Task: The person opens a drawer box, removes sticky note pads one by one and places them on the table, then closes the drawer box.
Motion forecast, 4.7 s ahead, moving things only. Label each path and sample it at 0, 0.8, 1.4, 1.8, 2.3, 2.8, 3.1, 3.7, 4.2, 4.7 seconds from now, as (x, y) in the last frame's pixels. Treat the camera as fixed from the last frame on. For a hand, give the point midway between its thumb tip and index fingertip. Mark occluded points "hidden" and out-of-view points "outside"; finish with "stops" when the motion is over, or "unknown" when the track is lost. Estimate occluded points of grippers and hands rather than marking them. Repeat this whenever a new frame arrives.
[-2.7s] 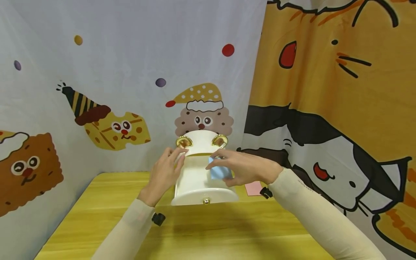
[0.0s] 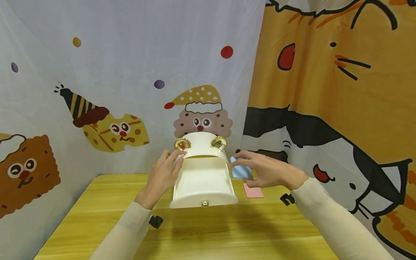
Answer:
blue sticky note pad: (242, 169) (251, 171) (256, 173) (259, 174) (260, 175) (261, 177) (263, 178) (266, 181) (267, 185) (269, 187)
right hand: (238, 176) (246, 177) (252, 178) (255, 178) (256, 179) (258, 181) (261, 183) (264, 186) (266, 189) (266, 192)

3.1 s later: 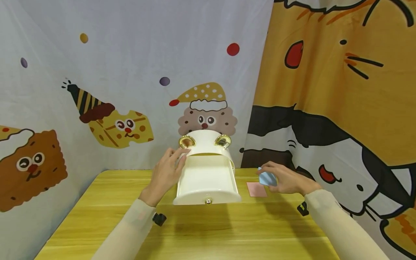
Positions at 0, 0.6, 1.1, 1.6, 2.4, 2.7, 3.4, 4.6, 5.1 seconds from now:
blue sticky note pad: (268, 178) (270, 181) (270, 184) (272, 187) (271, 187) (271, 187) (272, 188) stops
right hand: (265, 182) (268, 185) (269, 188) (270, 192) (271, 191) (272, 192) (272, 193) (265, 185) (257, 184)

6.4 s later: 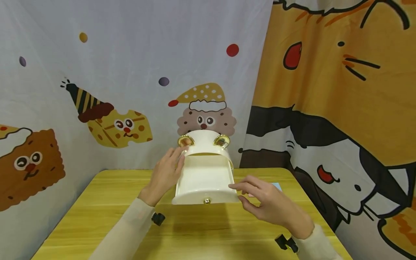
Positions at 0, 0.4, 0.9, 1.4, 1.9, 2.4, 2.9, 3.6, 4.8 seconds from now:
white arch-fronted drawer with gold knob: (205, 188) (205, 188) (205, 188) (205, 188) (205, 189) (205, 188) (204, 184) (204, 178) (205, 170)
right hand: (235, 195) (226, 202) (216, 209) (206, 209) (205, 208) (205, 204) (204, 198) (203, 190) (204, 180)

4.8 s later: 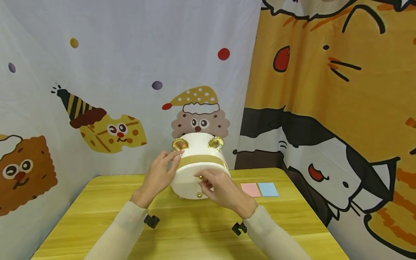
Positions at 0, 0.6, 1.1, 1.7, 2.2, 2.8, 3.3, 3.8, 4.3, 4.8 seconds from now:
left hand: (182, 155) (182, 155) (184, 156) (187, 157) stops
right hand: (199, 181) (197, 176) (197, 173) (197, 177) (198, 184) (197, 185) (198, 185) (199, 186) (199, 188) (200, 191)

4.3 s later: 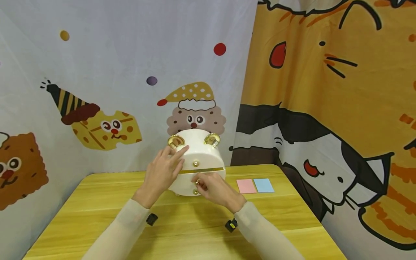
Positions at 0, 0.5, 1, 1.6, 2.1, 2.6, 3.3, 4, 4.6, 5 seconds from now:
white rectangular drawer with gold knob: (194, 180) (195, 181) (195, 183) (196, 185) (196, 186) (196, 187) (197, 188) (196, 191) (197, 194) (198, 196)
right hand: (196, 185) (196, 188) (196, 190) (196, 194) (196, 197) (196, 199) (196, 202) (197, 207) (198, 211) (200, 214)

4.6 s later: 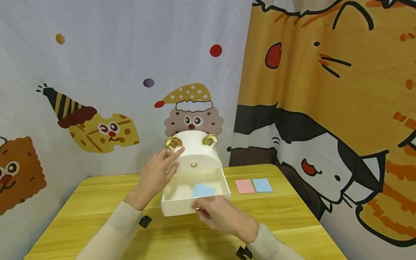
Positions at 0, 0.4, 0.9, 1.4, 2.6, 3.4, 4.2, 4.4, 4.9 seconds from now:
right hand: (196, 212) (198, 215) (199, 220) (200, 221) (201, 218) (200, 210) (200, 194) (198, 191) (197, 183)

